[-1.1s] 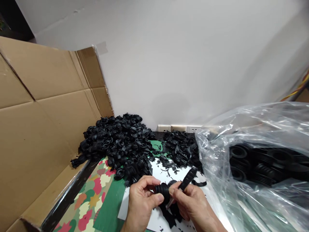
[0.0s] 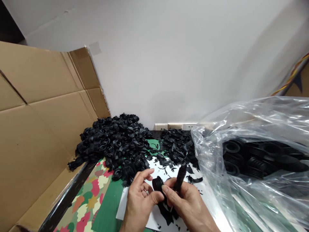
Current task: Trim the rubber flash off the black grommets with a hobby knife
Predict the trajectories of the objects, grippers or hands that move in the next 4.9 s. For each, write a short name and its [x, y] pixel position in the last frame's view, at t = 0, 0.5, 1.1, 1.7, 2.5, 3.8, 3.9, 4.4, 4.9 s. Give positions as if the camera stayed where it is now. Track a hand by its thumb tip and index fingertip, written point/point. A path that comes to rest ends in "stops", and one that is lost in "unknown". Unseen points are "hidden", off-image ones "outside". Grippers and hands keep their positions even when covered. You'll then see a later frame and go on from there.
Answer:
black-handled hobby knife: [180, 180] [180, 182] [178, 183] [202, 178] [190, 185] [189, 183] [189, 183] [184, 177] [186, 183]
black ribbed rubber grommet: [158, 185] [158, 187] [157, 188] [153, 189] [156, 192] [157, 193] [157, 193] [157, 192] [154, 194]
left hand: [163, 190]/[155, 171] [162, 194]/[158, 179] [161, 191]/[159, 184] [157, 190]/[156, 184] [159, 193]/[160, 188] [162, 195]/[162, 191] [162, 195]/[162, 192] [159, 193]/[160, 190] [161, 195]/[161, 193]
right hand: [160, 183]/[164, 194] [162, 183]/[171, 197] [161, 184]/[168, 197] [185, 176]/[172, 171] [168, 188]/[166, 187] [170, 185]/[168, 185] [169, 187]/[167, 187] [171, 180]/[170, 192] [168, 187]/[166, 185]

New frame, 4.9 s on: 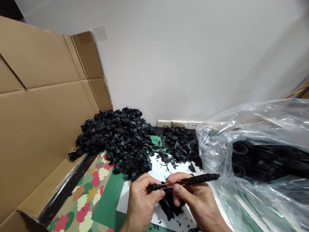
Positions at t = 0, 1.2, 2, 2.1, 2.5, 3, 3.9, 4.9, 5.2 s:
black-handled hobby knife: [192, 180] [198, 180] [194, 193] [190, 215] [207, 174] [197, 172] [188, 172] [177, 176] [178, 175]
black ribbed rubber grommet: [156, 189] [160, 189] [158, 191] [158, 193] [163, 192] [161, 190] [158, 189] [161, 187] [161, 185]
left hand: [163, 190]/[164, 188] [165, 194]/[165, 192] [170, 193]/[166, 193] [169, 194]/[168, 196] [167, 198]/[168, 193] [165, 196]/[166, 189] [161, 192]/[162, 187] [164, 196]/[160, 183] [165, 194]/[162, 180]
right hand: [173, 183]/[169, 181] [177, 183]/[174, 183] [170, 193]/[166, 194] [167, 202]/[162, 204] [183, 173]/[180, 172] [182, 176]/[179, 183] [179, 174]/[174, 181] [164, 182]/[169, 192] [166, 180]/[170, 189]

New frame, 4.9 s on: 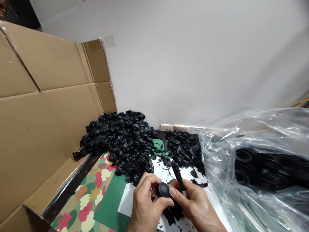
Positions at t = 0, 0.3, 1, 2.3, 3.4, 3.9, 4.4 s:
black-handled hobby knife: [180, 180] [181, 178] [197, 175] [193, 186] [179, 191] [163, 200] [194, 182]
black ribbed rubber grommet: [163, 190] [163, 188] [160, 185] [158, 187] [159, 193] [157, 196] [155, 199]
left hand: [166, 199]/[162, 185] [167, 197]/[164, 183] [164, 194]/[159, 178] [164, 194]/[157, 181] [167, 202]/[158, 186] [165, 209]/[161, 192] [161, 213]/[153, 189]
right hand: [167, 185]/[171, 195] [168, 182]/[172, 192] [193, 172]/[182, 175] [171, 187]/[172, 186] [173, 190]/[171, 202] [173, 202]/[165, 204] [184, 182]/[183, 188]

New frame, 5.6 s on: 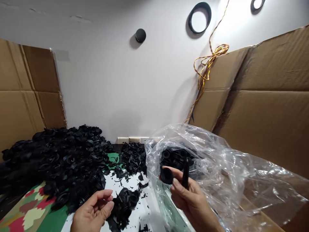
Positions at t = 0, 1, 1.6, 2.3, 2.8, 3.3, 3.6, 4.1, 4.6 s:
black-handled hobby knife: [185, 177] hidden [189, 172] [119, 185] [120, 178] [117, 168] [118, 173] [138, 172] [123, 189]
black ribbed rubber grommet with flash: [125, 202] [125, 202] [119, 208] [111, 198] [112, 195] [107, 187] [107, 190] [106, 207] [110, 203]
ragged black rubber flash piece: hidden [131, 210] [129, 210] hidden hidden hidden hidden [118, 226] [120, 225]

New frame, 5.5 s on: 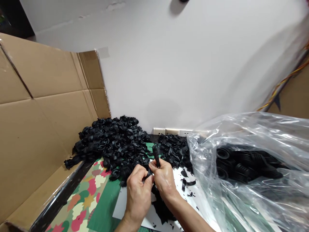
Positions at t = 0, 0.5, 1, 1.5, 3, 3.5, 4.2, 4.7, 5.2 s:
black-handled hobby knife: [157, 158] [168, 159] [165, 171] [167, 171] [163, 177] [167, 174] [167, 171] [163, 178] [157, 188]
black ribbed rubber grommet with flash: [148, 175] [149, 176] [148, 173] [156, 176] [155, 190] [148, 182] [152, 180] [152, 181] [149, 182]
ragged black rubber flash piece: [163, 183] [160, 172] [161, 177] [163, 182] hidden [162, 185] stops
left hand: [152, 178]/[152, 189] [154, 180]/[152, 181] [144, 170]/[146, 172] [156, 170]/[152, 173] [154, 182]/[149, 180] [148, 178]/[145, 176] [150, 176]/[150, 172] [156, 181]/[153, 173] [151, 176]/[147, 173]
right hand: [152, 160]/[154, 165] [163, 164]/[164, 167] [156, 176]/[154, 173] [162, 171]/[162, 179] [167, 177]/[166, 176] [158, 174]/[161, 182] [157, 176]/[159, 184] [154, 179]/[154, 191] [157, 190]/[156, 195]

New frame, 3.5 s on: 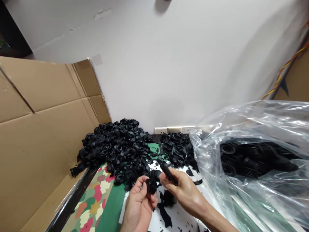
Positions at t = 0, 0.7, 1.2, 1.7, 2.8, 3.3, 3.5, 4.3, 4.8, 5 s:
black-handled hobby knife: [170, 176] [169, 173] [165, 181] [160, 191] [177, 169] [171, 173] [169, 174] [166, 178] stops
black ribbed rubber grommet with flash: [151, 186] [154, 184] [155, 185] [152, 186] [142, 180] [144, 181] [145, 181] [155, 185] [155, 188] [155, 190]
left hand: [150, 182]/[148, 180] [152, 179]/[153, 174] [159, 184]/[156, 176] [154, 180]/[150, 176] [138, 173]/[143, 171] [140, 174]/[144, 172] [141, 174]/[145, 172] [152, 178]/[154, 179] [155, 184]/[153, 182] [156, 186]/[153, 182]
right hand: [161, 177]/[165, 185] [159, 179]/[162, 187] [157, 182]/[158, 195] [161, 194]/[160, 199] [169, 168]/[170, 176] [165, 173]/[169, 181] [163, 175]/[167, 184] [160, 181]/[162, 189] [157, 181]/[162, 189] [158, 183]/[163, 189]

